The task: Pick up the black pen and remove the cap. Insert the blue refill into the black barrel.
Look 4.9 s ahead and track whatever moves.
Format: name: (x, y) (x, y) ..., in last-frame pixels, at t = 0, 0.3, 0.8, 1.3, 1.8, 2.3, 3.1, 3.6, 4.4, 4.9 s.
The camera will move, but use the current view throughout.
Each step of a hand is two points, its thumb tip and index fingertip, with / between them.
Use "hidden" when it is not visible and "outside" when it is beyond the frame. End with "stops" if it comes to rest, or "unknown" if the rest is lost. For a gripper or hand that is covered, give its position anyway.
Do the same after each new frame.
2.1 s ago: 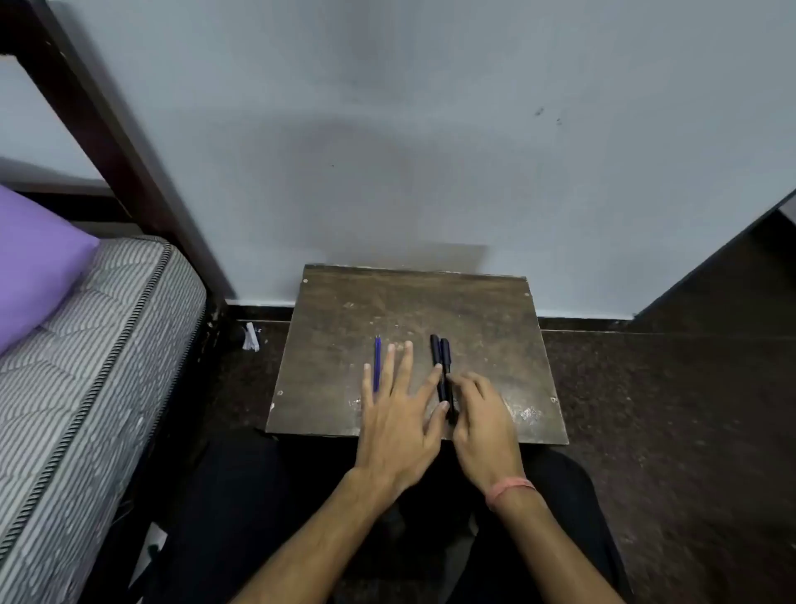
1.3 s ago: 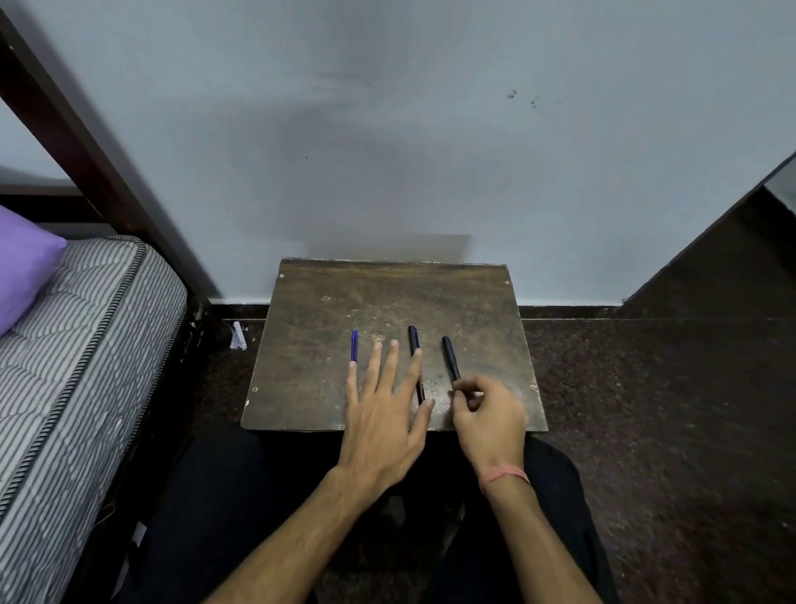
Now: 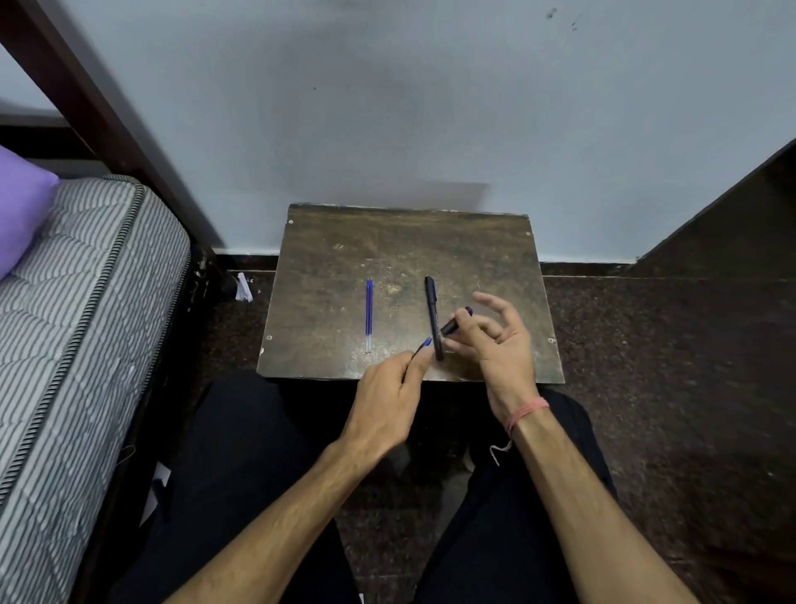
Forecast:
black pen barrel: (412, 356) (414, 353) (413, 351) (426, 368) (431, 382) (425, 387) (425, 387) (424, 386) (418, 373) (417, 366)
black pen cap: (455, 321) (485, 297) stops
blue-tipped pen grip section: (423, 345) (421, 340) (420, 336) (448, 345) (441, 340) (440, 338) (444, 339) (464, 327) (489, 324) (487, 320)
left hand: (425, 345)/(415, 391) (411, 355)/(414, 383) (411, 351)/(426, 372) (432, 370)/(435, 353) (438, 369)/(455, 368) (431, 368)/(445, 360) (434, 370)/(449, 372) (432, 373)/(447, 376) (425, 361)/(434, 374) (421, 355)/(434, 369)
right hand: (459, 315)/(471, 299) (476, 294)/(491, 289) (492, 278)/(500, 278) (440, 343)/(440, 340) (447, 328)/(425, 327) (432, 345)/(437, 335) (444, 342)/(437, 319) (464, 331)/(456, 314) (481, 325)/(491, 328) (478, 319)/(491, 324)

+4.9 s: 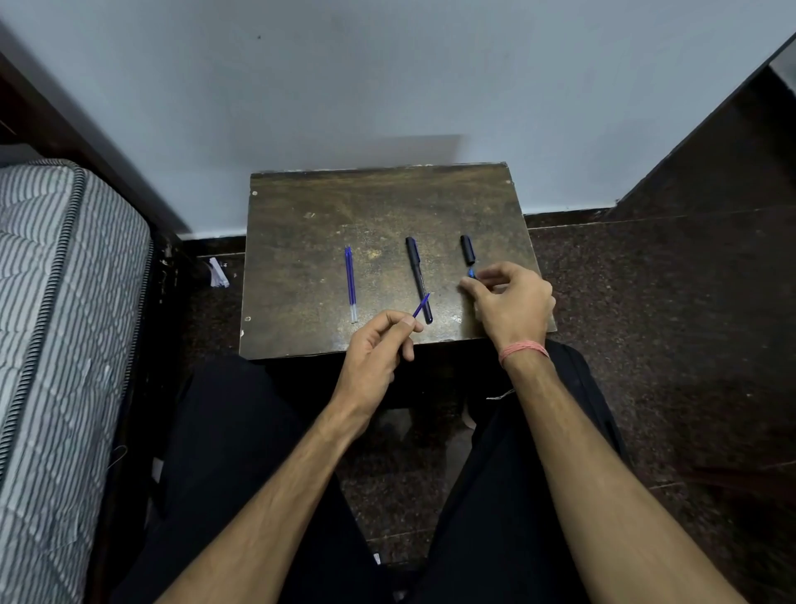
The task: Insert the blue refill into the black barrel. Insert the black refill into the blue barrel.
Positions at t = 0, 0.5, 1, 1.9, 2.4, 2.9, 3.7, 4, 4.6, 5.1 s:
black pen barrel: (405, 330) hidden hidden (404, 342) (400, 344) (403, 347) (375, 321) (364, 321) (360, 316) (336, 313)
blue ink refill: (420, 306) (424, 307) (438, 294) (500, 260) (490, 270) (489, 270) (473, 274) stops
blue ink refill: (352, 283) (352, 283) (352, 283) (352, 283) (352, 283) (352, 283) (352, 283) (352, 283) (341, 268) (359, 285)
left hand: (408, 318)/(423, 330) (410, 319)/(428, 335) (412, 323)/(429, 340) (406, 319)/(432, 332) (400, 331)/(431, 330) (400, 337)/(432, 327) (384, 331)/(373, 318) (373, 330)/(363, 316) (370, 324)/(358, 314) (347, 316)/(334, 309)
right hand: (464, 275)/(477, 279) (428, 302)/(429, 302) (427, 309)/(424, 310) (496, 287)/(504, 282) (496, 288)/(497, 283) (496, 282)/(505, 278) (387, 303)/(369, 292) (363, 311)/(344, 293) (356, 295)/(351, 298) (361, 289)/(353, 292)

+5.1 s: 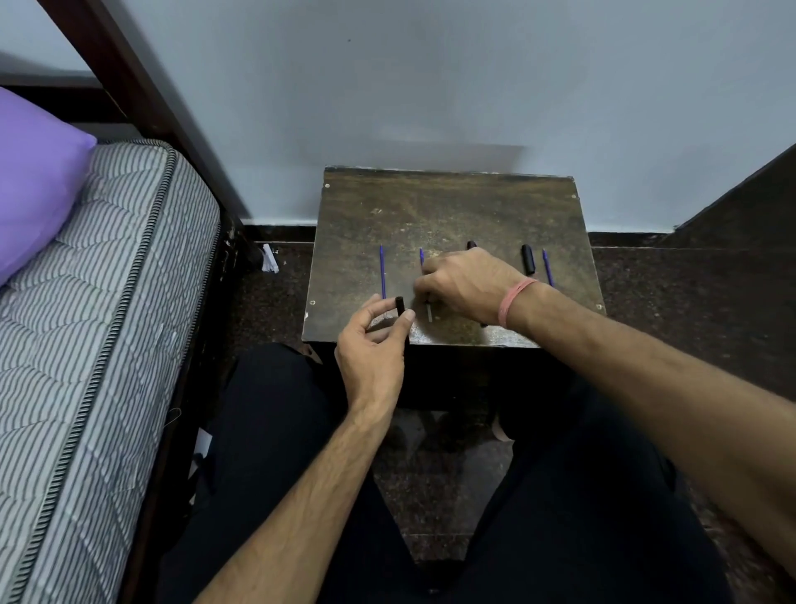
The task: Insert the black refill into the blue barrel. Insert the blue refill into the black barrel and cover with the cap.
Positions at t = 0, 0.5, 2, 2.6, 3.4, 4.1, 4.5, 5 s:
black pen barrel: (399, 306) (403, 308) (460, 331) (464, 332) (456, 326) (464, 331) (477, 342) (474, 342)
blue-tipped pen grip section: (536, 292) (536, 292) (536, 292) (536, 292) (535, 295) (515, 302) (520, 291) (514, 292)
blue ink refill: (425, 281) (422, 275) (484, 303) (477, 313) (462, 302) (472, 309) (493, 321) (491, 320)
left hand: (410, 310)/(398, 302) (415, 312)/(403, 304) (466, 336)/(466, 320) (469, 337)/(465, 318) (459, 334)/(457, 310) (468, 339)/(468, 318) (478, 348)/(483, 324) (478, 348)/(481, 324)
right hand: (427, 286)/(417, 288) (440, 299)/(436, 291) (474, 308)/(472, 295) (483, 305)/(483, 292) (547, 299)/(544, 285) (515, 308)/(520, 297) (518, 297)/(514, 283) (512, 299)/(508, 286)

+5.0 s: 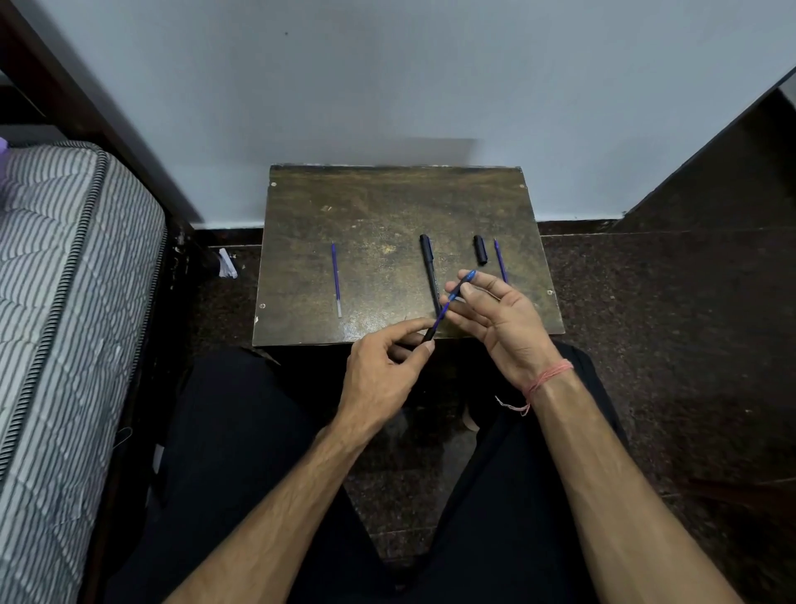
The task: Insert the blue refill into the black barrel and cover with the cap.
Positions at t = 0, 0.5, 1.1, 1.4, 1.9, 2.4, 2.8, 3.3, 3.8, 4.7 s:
black pen barrel: (428, 335) (428, 330) (422, 330) (423, 324) (425, 325) (424, 329) (422, 333) (428, 330) (426, 322) (419, 314)
black pen cap: (480, 249) (480, 249) (480, 249) (480, 249) (480, 249) (480, 249) (480, 249) (480, 249) (480, 249) (461, 282)
blue-tipped pen grip section: (463, 283) (450, 294) (435, 302) (434, 302) (437, 303) (440, 304) (440, 296) (440, 292) (437, 288) (426, 284)
left hand: (433, 341)/(434, 316) (430, 339)/(432, 312) (426, 337)/(425, 319) (424, 334)/(425, 317) (425, 333)/(424, 316) (429, 339)/(419, 319) (419, 328)/(427, 327) (428, 331)/(442, 336) (426, 332)/(434, 331) (421, 324)/(430, 328)
right hand: (463, 289)/(458, 277) (449, 299)/(446, 289) (425, 314)/(427, 308) (437, 297)/(427, 285) (437, 310)/(432, 293) (423, 311)/(441, 306) (434, 306)/(425, 293) (436, 298)/(425, 288) (436, 289)/(432, 281) (456, 289)/(464, 277)

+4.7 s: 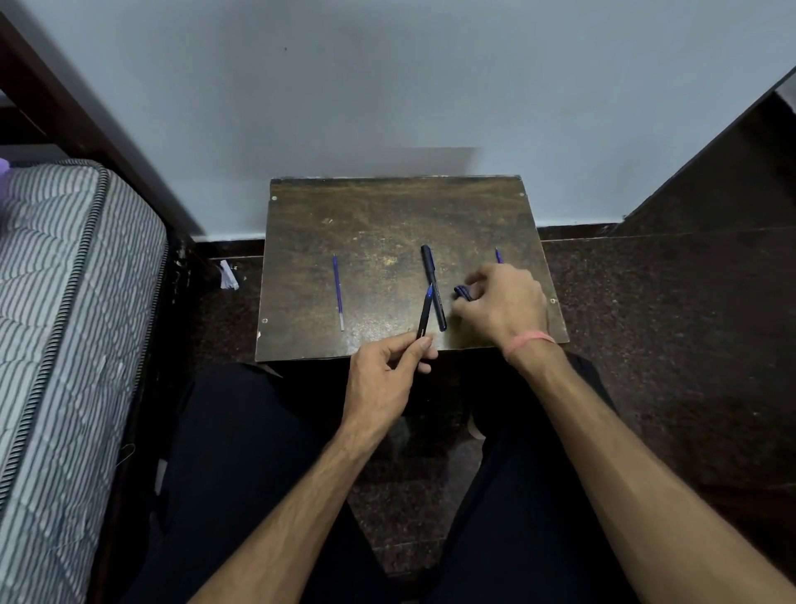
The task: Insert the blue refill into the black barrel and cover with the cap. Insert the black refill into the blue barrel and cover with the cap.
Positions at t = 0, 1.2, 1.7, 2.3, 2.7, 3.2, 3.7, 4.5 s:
black pen barrel: (422, 326) (441, 344) (434, 343) (430, 329) (470, 297) (454, 285) stops
black pen cap: (463, 293) (463, 303) (448, 309) (443, 291) (475, 250) (448, 259) stops
black pen with blue tip: (437, 295) (437, 295) (437, 295) (437, 295) (437, 295) (427, 291) (407, 313) (394, 329)
black pen cap: (428, 259) (428, 259) (428, 259) (428, 259) (428, 259) (422, 264) (435, 300) (410, 307)
left hand: (424, 337)/(433, 340) (437, 352)/(443, 350) (432, 349)/(440, 358) (432, 335)/(439, 326) (439, 314)/(430, 316) (430, 294)/(407, 304) (403, 323)/(404, 324) (400, 325)/(407, 344)
right hand: (458, 300)/(466, 288) (461, 307)/(456, 294) (447, 317)/(440, 309) (433, 321)/(433, 309) (472, 274)/(470, 264) (446, 275)/(454, 276) (455, 274)/(458, 273) (407, 315)/(411, 301)

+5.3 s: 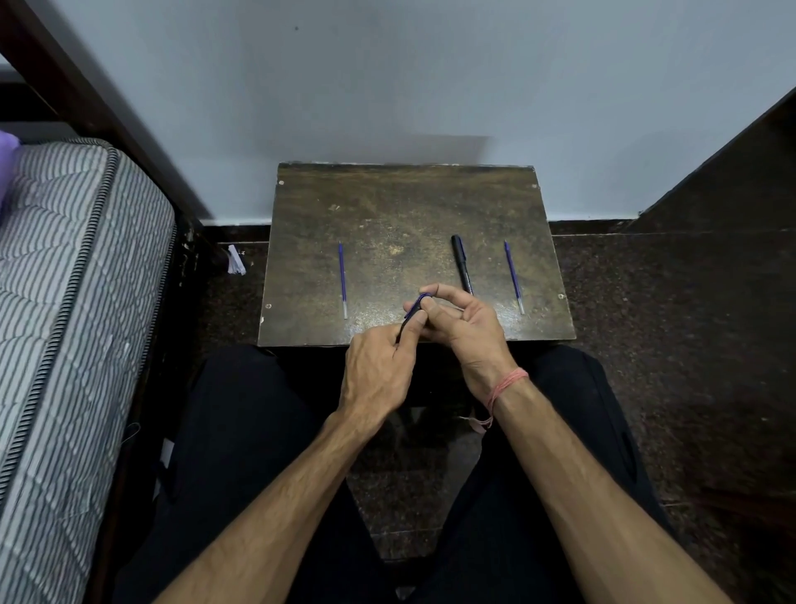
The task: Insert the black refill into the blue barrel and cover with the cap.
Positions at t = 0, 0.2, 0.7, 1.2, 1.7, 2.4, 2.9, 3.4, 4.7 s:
black pen with blue tip: (402, 330) (401, 329) (401, 325) (394, 320) (394, 308) (419, 315) (426, 335) (428, 335) (423, 329)
black pen cap: (418, 305) (419, 303) (430, 288) (421, 253) stops
left hand: (420, 310)/(399, 364) (423, 308)/(407, 361) (420, 306)/(404, 359) (412, 306)/(389, 354) (393, 314)/(383, 348) (421, 321)/(432, 308) (432, 326)/(448, 332) (431, 328)/(448, 331) (423, 326)/(435, 342)
right hand: (423, 304)/(419, 296) (424, 303)/(421, 292) (440, 286)/(436, 275) (420, 257)/(420, 241) (425, 242)/(434, 245) (427, 292)/(430, 295) (433, 286)/(421, 297) (425, 291)/(427, 287) (436, 299)/(427, 278)

